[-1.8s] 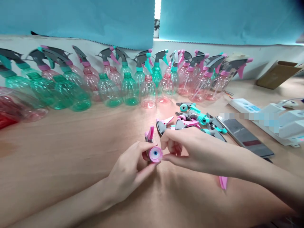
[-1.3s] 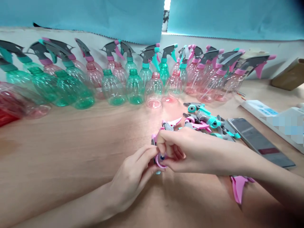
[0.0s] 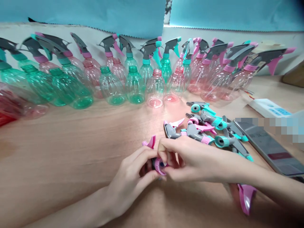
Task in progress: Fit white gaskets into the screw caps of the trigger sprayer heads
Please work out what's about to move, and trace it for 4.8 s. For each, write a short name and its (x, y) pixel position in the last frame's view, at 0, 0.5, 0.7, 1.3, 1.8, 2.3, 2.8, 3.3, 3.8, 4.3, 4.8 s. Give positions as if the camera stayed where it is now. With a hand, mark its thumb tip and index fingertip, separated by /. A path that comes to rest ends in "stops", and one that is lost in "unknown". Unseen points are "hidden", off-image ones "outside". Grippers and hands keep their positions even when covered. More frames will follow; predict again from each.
grey and pink trigger sprayer head: (155, 160) (153, 155) (153, 156) (150, 151) (149, 152) (151, 153) (151, 152) (149, 151) (150, 151) (152, 152) (154, 156)
white ring gasket: (162, 165) (159, 160) (160, 161) (156, 155) (155, 156) (157, 157) (156, 156) (155, 154) (156, 154) (157, 156) (163, 163)
left hand: (159, 170)/(162, 166) (153, 164)/(159, 158) (154, 165)/(160, 158) (155, 162)/(157, 153) (155, 162)/(156, 153) (156, 163)/(159, 154) (153, 161)/(157, 153) (153, 160)/(156, 151) (155, 159)/(157, 151) (155, 162)/(158, 154) (155, 166)/(160, 160)
right hand: (169, 175)/(169, 169) (166, 171)/(167, 162) (168, 170)/(170, 164) (167, 158)/(170, 166) (163, 155)/(157, 162) (166, 157)/(163, 164) (168, 163)/(159, 160) (167, 166)/(160, 161) (165, 169)/(156, 153) (168, 167)/(158, 158) (171, 166)/(160, 162)

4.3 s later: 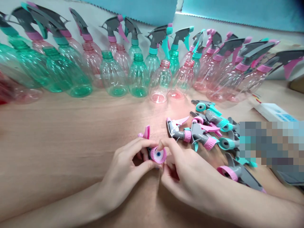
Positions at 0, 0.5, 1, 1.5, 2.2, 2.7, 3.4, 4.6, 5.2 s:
grey and pink trigger sprayer head: (152, 149) (155, 153) (155, 151) (154, 150) (155, 152) (155, 153) (157, 154) (100, 133) (101, 129)
grey and pink trigger sprayer head: (176, 130) (176, 130) (176, 130) (176, 130) (176, 130) (176, 130) (176, 130) (176, 130) (183, 132)
white ring gasket: (159, 154) (165, 162) (167, 163) (161, 156) (162, 158) (163, 159) (163, 160) (107, 137) (108, 134)
left hand: (155, 160)/(159, 152) (155, 164)/(161, 158) (161, 163)/(164, 154) (160, 162)/(161, 153) (161, 163)/(164, 154) (163, 168)/(164, 154) (162, 168)/(164, 157) (106, 140)/(116, 124) (187, 143)/(191, 134)
right hand: (170, 166)/(159, 155) (174, 165)/(162, 160) (170, 164)/(173, 168) (167, 163)/(169, 168) (173, 157)/(167, 162) (173, 157)/(169, 159) (177, 160)/(170, 164) (202, 143)/(191, 133) (207, 131)/(197, 123)

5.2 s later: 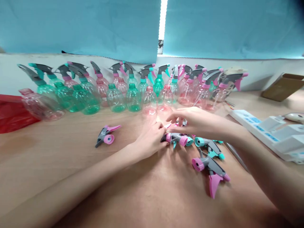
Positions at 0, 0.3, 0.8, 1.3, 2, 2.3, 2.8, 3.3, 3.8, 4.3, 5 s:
grey and pink trigger sprayer head: (165, 135) (156, 134) (150, 136) (151, 139) (149, 141) (150, 146) (150, 141) (151, 143) (149, 142) (150, 143) (152, 145)
left hand: (168, 143)/(171, 136) (161, 140)/(162, 136) (150, 142)/(153, 135) (151, 146)/(154, 137) (149, 147)/(153, 140) (151, 147)/(153, 141) (152, 146)/(153, 138) (151, 148)/(155, 142) (150, 146)/(154, 141) (151, 145)/(154, 141) (153, 148)/(154, 146)
right hand: (170, 129)/(168, 125) (169, 126)/(171, 129) (155, 140)/(158, 138) (157, 146)/(160, 141) (159, 150)/(160, 145) (159, 147)/(160, 144) (154, 145)/(157, 142) (155, 149)/(158, 143) (160, 150)/(160, 145) (156, 147)/(160, 144) (161, 148)/(159, 146)

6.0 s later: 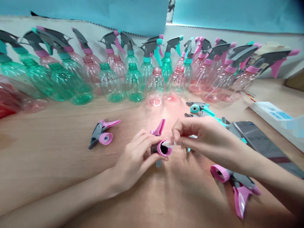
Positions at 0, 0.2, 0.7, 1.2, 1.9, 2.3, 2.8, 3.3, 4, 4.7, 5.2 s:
grey and pink trigger sprayer head: (159, 142) (159, 142) (158, 142) (158, 142) (158, 143) (158, 144) (159, 146) (159, 145) (156, 141) (92, 166) (94, 154)
white ring gasket: (167, 144) (167, 142) (165, 146) (165, 147) (164, 147) (165, 148) (167, 151) (165, 149) hidden hidden hidden
left hand: (165, 153)/(166, 144) (165, 152)/(167, 142) (163, 152)/(165, 142) (162, 153)/(167, 144) (166, 153)/(167, 144) (165, 154)/(167, 144) (167, 157)/(167, 150) (164, 155)/(167, 148) (159, 153)/(168, 141) (97, 183)/(103, 166) (124, 177)/(128, 159)
right hand: (178, 141)/(177, 146) (178, 137)/(185, 140) (181, 138)/(193, 145) (178, 148)/(168, 136) (174, 150)/(160, 126) (175, 152)/(161, 124) (178, 151)/(162, 131) (171, 151)/(158, 132) (167, 149)/(160, 134) (166, 156)/(161, 142) (197, 150)/(189, 116)

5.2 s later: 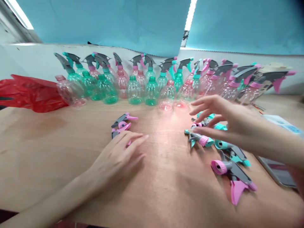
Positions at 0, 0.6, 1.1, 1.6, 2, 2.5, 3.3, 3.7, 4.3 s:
grey and pink trigger sprayer head: (199, 136) (203, 132) (176, 132) (167, 135) (167, 133) (167, 133) (166, 133) (163, 133) (162, 131)
white ring gasket: hidden hidden (174, 137) (169, 143) (169, 142) hidden hidden hidden (167, 140)
left hand: (141, 152)/(146, 139) (202, 142)/(202, 140) (174, 141)/(179, 135) (167, 145)/(173, 138) (169, 146)/(171, 139) (167, 146)/(170, 144) (167, 145)/(171, 141) (165, 145)/(170, 138) (162, 142)/(168, 135)
right hand: (194, 130)/(191, 111) (210, 124)/(203, 103) (201, 124)/(200, 118) (176, 143)/(177, 144) (173, 146)/(174, 145) (178, 149)/(176, 146) (175, 147)/(171, 150) (175, 143)/(174, 147) (173, 140)/(175, 141)

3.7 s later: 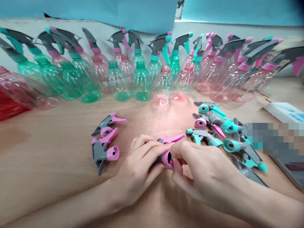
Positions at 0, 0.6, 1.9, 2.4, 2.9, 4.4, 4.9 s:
grey and pink trigger sprayer head: (162, 153) (159, 150) (161, 151) (161, 152) (159, 151) (158, 157) (156, 160)
white ring gasket: hidden (167, 158) (167, 154) (167, 156) (165, 153) hidden (162, 151)
left hand: (164, 160)/(172, 151) (160, 156)/(169, 147) (163, 159)/(170, 149) (161, 158)/(168, 154) (160, 157)/(169, 150) (167, 161)/(171, 152) (163, 157)/(167, 145)
right hand: (179, 159)/(178, 167) (176, 157)/(179, 159) (181, 158)/(173, 151) (178, 160)/(170, 157) (174, 157)/(169, 155) (176, 163)/(165, 162) (183, 146)/(179, 146)

